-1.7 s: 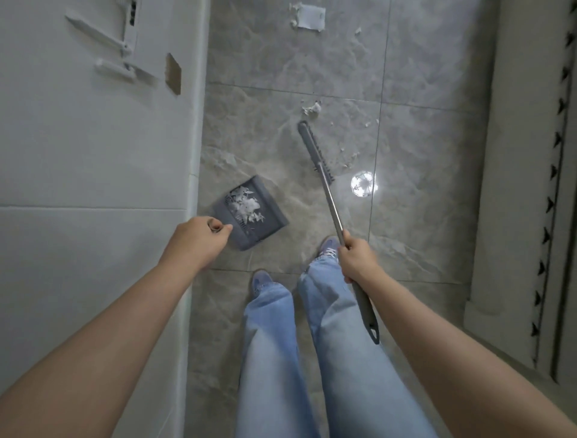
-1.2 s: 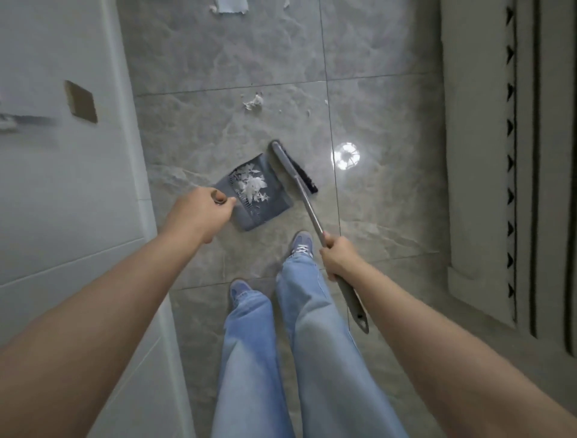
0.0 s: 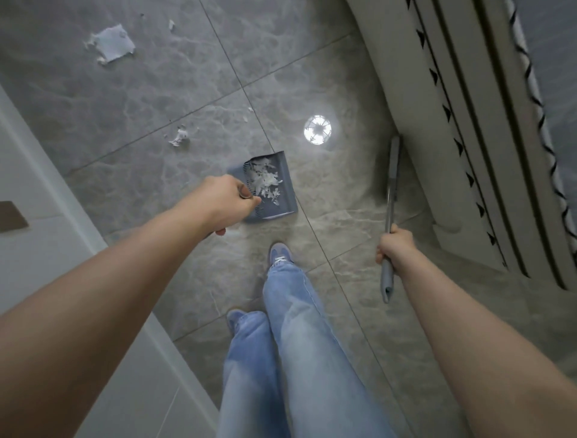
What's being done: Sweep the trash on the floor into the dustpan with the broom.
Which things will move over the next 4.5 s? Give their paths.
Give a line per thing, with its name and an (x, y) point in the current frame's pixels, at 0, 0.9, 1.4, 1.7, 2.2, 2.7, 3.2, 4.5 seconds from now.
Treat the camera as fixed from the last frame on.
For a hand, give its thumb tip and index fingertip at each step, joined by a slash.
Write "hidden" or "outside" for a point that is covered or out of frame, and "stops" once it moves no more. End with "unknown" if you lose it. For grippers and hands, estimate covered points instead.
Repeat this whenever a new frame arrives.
gray broom with metal handle: (390, 208) (325, 209) (312, 232) (286, 271) (262, 302) (203, 357) (173, 366) (254, 132)
gray long-handled dustpan: (267, 187) (293, 173) (242, 208) (175, 290) (106, 381) (106, 380) (91, 385) (157, 153)
pile of shredded white paper: (265, 181) (292, 167) (242, 202) (171, 284) (103, 377) (104, 375) (87, 380) (152, 146)
left hand: (260, 195)/(252, 205) (281, 185)/(273, 201) (222, 221)/(218, 235) (140, 319)/(136, 337) (78, 406)/(68, 430) (73, 400)/(69, 421) (60, 406)/(66, 409) (120, 166)/(119, 191)
right hand: (384, 246)/(378, 230) (325, 251)/(318, 231) (319, 267)/(309, 253) (295, 308)/(290, 289) (268, 338)/(263, 333) (216, 399)/(209, 401) (196, 403)/(189, 403) (273, 167)/(274, 166)

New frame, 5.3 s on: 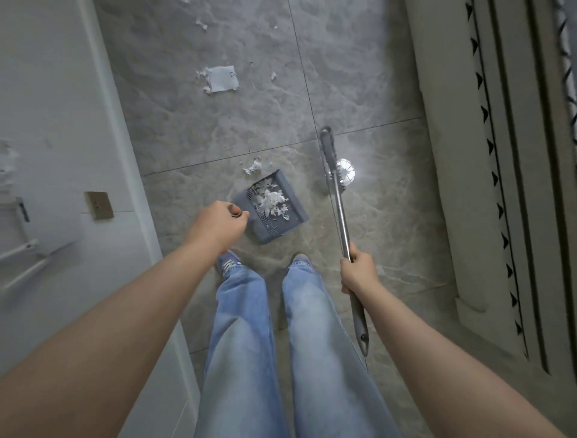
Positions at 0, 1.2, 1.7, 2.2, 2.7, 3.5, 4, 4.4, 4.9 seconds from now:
gray broom with metal handle: (342, 219) (211, 196) (208, 162) (237, 136) (343, 113) (439, 145) (410, 151) (362, 129) (273, 31)
gray long-handled dustpan: (270, 207) (128, 180) (134, 174) (154, 128) (251, 64) (389, 65) (385, 62) (349, 47) (202, 0)
pile of shredded white paper: (270, 200) (121, 174) (127, 170) (148, 124) (249, 57) (391, 59) (386, 57) (349, 40) outside
left hand: (247, 210)/(242, 224) (113, 185)/(113, 201) (104, 194)/(111, 212) (124, 159)/(121, 172) (235, 81)/(229, 95) (370, 68)/(361, 78) (367, 66)/(361, 76) (347, 55)/(341, 69) (167, 32)/(168, 45)
right hand: (349, 265)/(338, 244) (223, 231)/(223, 229) (217, 196)/(223, 187) (247, 172)/(252, 158) (346, 145)/(342, 142) (427, 169)/(422, 165) (406, 180)/(408, 172) (356, 162)/(363, 155) (285, 63)/(277, 60)

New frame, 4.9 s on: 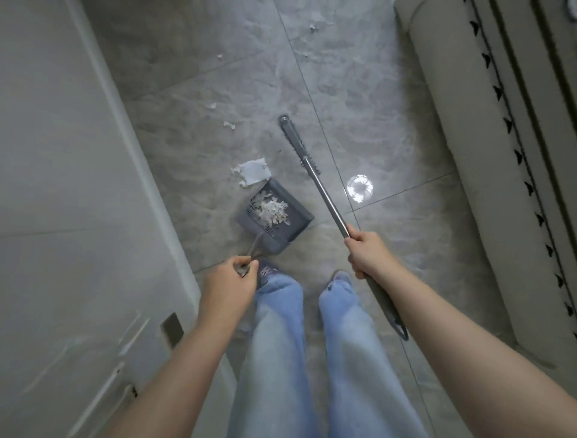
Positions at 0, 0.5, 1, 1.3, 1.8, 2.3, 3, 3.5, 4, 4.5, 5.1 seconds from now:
gray broom with metal handle: (331, 206) (255, 183) (245, 204) (242, 218) (278, 196) (308, 184) (353, 180) (419, 156) (402, 182) (366, 237) (322, 255)
gray long-handled dustpan: (275, 216) (195, 218) (178, 218) (179, 216) (204, 194) (225, 175) (306, 139) (336, 131) (334, 134) (288, 175) (166, 240)
square white tissue piece: (253, 172) (253, 173) (224, 224) (225, 222) (239, 209) (244, 205) (291, 182) (295, 183) (295, 183) (284, 188) (191, 233)
pile of shredded white paper: (270, 210) (186, 213) (167, 211) (169, 210) (198, 185) (218, 166) (303, 129) (333, 121) (331, 123) (285, 165) (166, 228)
left hand: (254, 260)/(252, 260) (175, 249)/(181, 264) (157, 249)/(173, 254) (161, 247)/(177, 252) (194, 206)/(200, 224) (216, 197)/(214, 216) (306, 157)/(298, 172) (311, 151)/(307, 161) (309, 148)/(304, 163) (252, 170)/(246, 188) (123, 235)/(106, 257)
right hand: (350, 240)/(338, 229) (277, 204)/(272, 203) (265, 230)/(264, 229) (266, 245)/(260, 239) (302, 225)/(294, 227) (316, 215)/(315, 219) (354, 208)/(353, 202) (416, 187)/(409, 180) (405, 220)/(403, 205) (368, 275)/(367, 256) (318, 289)/(320, 274)

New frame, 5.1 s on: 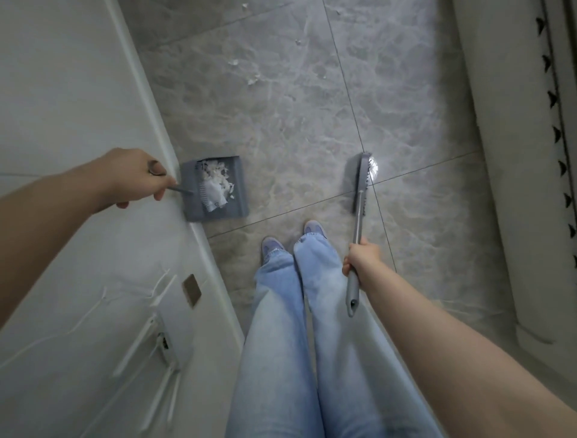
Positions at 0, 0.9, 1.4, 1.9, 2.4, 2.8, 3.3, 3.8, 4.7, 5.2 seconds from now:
gray broom with metal handle: (359, 221) (278, 202) (254, 189) (352, 57) (356, 64) (336, 60) outside (226, 2) (237, 38) (224, 32)
gray long-handled dustpan: (215, 189) (203, 189) (190, 174) (248, 78) (291, 16) (279, 12) outside outside outside outside
square white tissue piece: (212, 196) (204, 196) (190, 181) (249, 86) (293, 25) (282, 22) outside outside outside outside
pile of shredded white paper: (215, 175) (201, 176) (188, 160) (242, 65) (283, 5) (271, 2) outside outside outside outside
left hand: (172, 179)/(156, 200) (165, 197)/(157, 218) (154, 182)/(146, 201) (230, 81)/(226, 102) (275, 22)/(274, 38) (277, 35)/(275, 58) outside outside outside outside
right hand: (353, 254)/(354, 241) (281, 235)/(272, 230) (252, 227)/(246, 218) (359, 95)/(347, 91) (376, 98)/(365, 100) (360, 89)/(347, 93) (315, 25)/(305, 32) (239, 31)/(229, 31) (237, 71)/(234, 76) (230, 76)/(219, 65)

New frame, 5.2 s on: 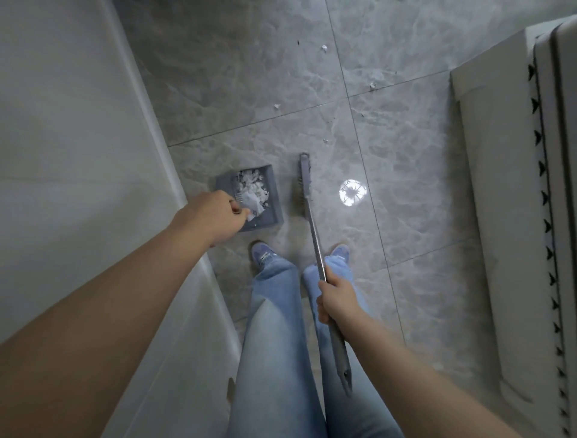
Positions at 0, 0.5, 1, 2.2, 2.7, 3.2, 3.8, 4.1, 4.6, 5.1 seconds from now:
gray broom with metal handle: (316, 244) (336, 215) (379, 158) (379, 160) (359, 204) (341, 201) (343, 81) (279, 88) (302, 76) outside
gray long-handled dustpan: (251, 198) (273, 188) (332, 132) (342, 112) (301, 127) (296, 120) (237, 54) (239, 48) (262, 15) outside
square white tissue piece: (251, 204) (274, 196) (332, 141) (340, 119) (296, 131) (292, 125) (238, 64) (241, 58) (262, 26) outside
pile of shredded white paper: (252, 184) (274, 174) (329, 120) (341, 97) (311, 115) (305, 108) (235, 37) (234, 32) (256, 1) outside
left hand: (249, 208)/(236, 221) (263, 190)/(247, 207) (328, 130)/(315, 145) (318, 118)/(309, 127) (278, 128)/(265, 134) (285, 125)/(277, 131) (206, 52)/(196, 63) (203, 26)/(187, 44) (214, 12)/(202, 27) outside
right hand: (323, 287)/(319, 288) (337, 257)/(329, 241) (391, 190)/(385, 186) (387, 203)/(375, 185) (346, 226)/(347, 219) (328, 228)/(322, 216) (353, 120)/(339, 115) (298, 119)/(283, 119) (315, 111)/(309, 109) (383, 7)/(375, 9)

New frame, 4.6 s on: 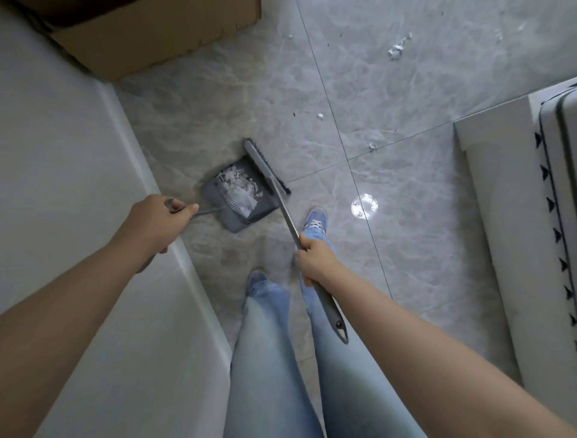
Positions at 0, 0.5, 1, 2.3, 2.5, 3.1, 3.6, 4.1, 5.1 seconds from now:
gray broom with metal handle: (288, 219) (356, 104) (368, 106) (429, 164) (389, 164) (407, 199) (473, 230) (468, 221) (403, 141)
gray long-handled dustpan: (243, 193) (280, 126) (313, 87) (404, 82) (406, 88) (434, 98) (479, 133) (479, 134) (287, 109)
square white tissue piece: (243, 202) (283, 135) (313, 96) (398, 88) (401, 94) (429, 105) (474, 137) (473, 139) (284, 117)
pile of shredded white paper: (235, 182) (276, 114) (310, 75) (409, 72) (412, 78) (442, 90) (487, 124) (487, 125) (287, 93)
left hand: (197, 202)/(186, 223) (238, 119)/(231, 144) (265, 74)/(252, 99) (393, 60)/(373, 68) (394, 59)/(373, 71) (407, 84)/(387, 89) (458, 124)/(447, 130) (457, 122)/(438, 132) (223, 109)/(215, 120)
right hand: (303, 253)/(297, 254) (365, 143)/(358, 140) (377, 146)/(366, 142) (420, 195)/(418, 182) (388, 198)/(384, 182) (399, 235)/(397, 221) (450, 247)/(455, 242) (450, 249)/(455, 235) (405, 183)/(400, 174)

